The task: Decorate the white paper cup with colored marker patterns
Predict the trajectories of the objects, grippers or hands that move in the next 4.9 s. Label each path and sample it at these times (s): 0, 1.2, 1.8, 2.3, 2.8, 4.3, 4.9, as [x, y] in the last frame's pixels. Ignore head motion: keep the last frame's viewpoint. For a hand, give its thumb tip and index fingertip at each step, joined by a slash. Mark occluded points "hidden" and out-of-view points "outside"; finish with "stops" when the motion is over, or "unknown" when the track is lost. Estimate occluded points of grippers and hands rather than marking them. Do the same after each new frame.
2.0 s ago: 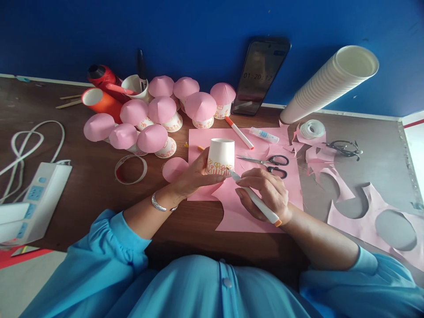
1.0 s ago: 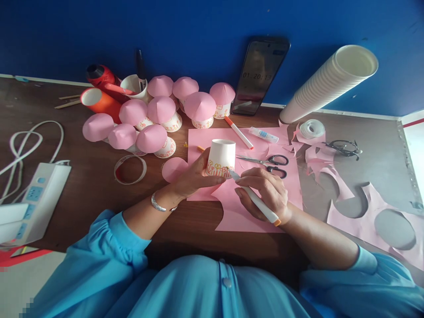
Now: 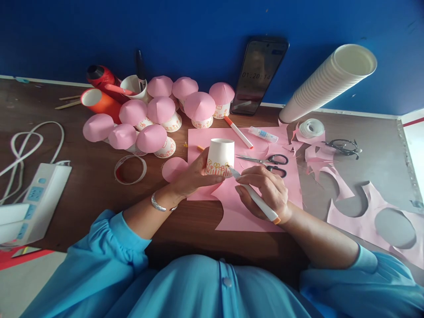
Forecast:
white marker with orange end: [255, 196] [255, 197] [257, 199] [256, 198] [255, 197] [258, 200] [255, 205]
right hand: [239, 184]/[236, 180] [239, 185]/[236, 184] [240, 186]/[236, 184] [240, 186]/[236, 181] [239, 185]/[235, 183] [242, 187]/[238, 183] [237, 194]/[236, 192]

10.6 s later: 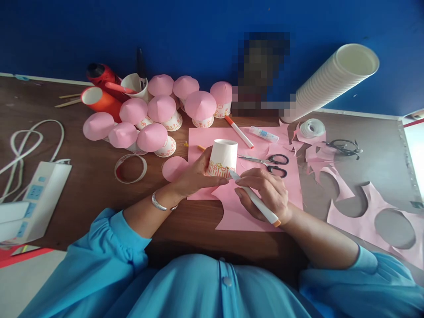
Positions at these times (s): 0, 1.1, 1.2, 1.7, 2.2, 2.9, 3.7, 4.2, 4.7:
left hand: [230, 181]/[226, 154] [227, 179]/[225, 153] [228, 180]/[225, 154] [230, 180]/[224, 153] [228, 179]/[225, 153] [230, 179]/[225, 153] [231, 180]/[226, 153] [229, 179]/[225, 153] [223, 172]/[225, 150]

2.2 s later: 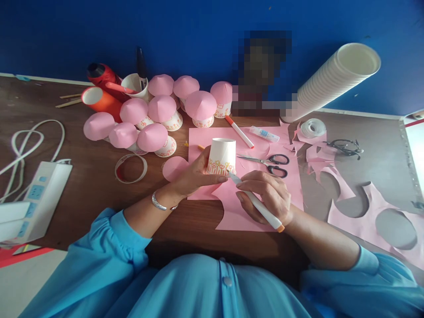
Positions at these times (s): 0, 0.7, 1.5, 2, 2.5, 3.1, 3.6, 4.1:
left hand: [228, 179]/[225, 153] [230, 179]/[226, 153] [231, 180]/[226, 153] [229, 179]/[225, 153] [224, 172]/[226, 150] [228, 176]/[225, 150] stops

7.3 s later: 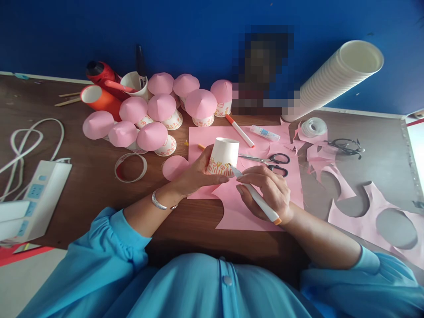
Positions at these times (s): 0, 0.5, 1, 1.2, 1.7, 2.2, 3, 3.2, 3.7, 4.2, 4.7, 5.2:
right hand: [240, 184]/[236, 179] [241, 184]/[236, 179] [240, 184]/[237, 181] [240, 184]/[238, 181] [240, 185]/[237, 183] [239, 189]/[238, 189] [239, 188]/[237, 187] [238, 188]/[237, 186] [238, 186]/[236, 185] [237, 187]/[235, 186] [242, 188]/[240, 186] [240, 193]/[239, 190]

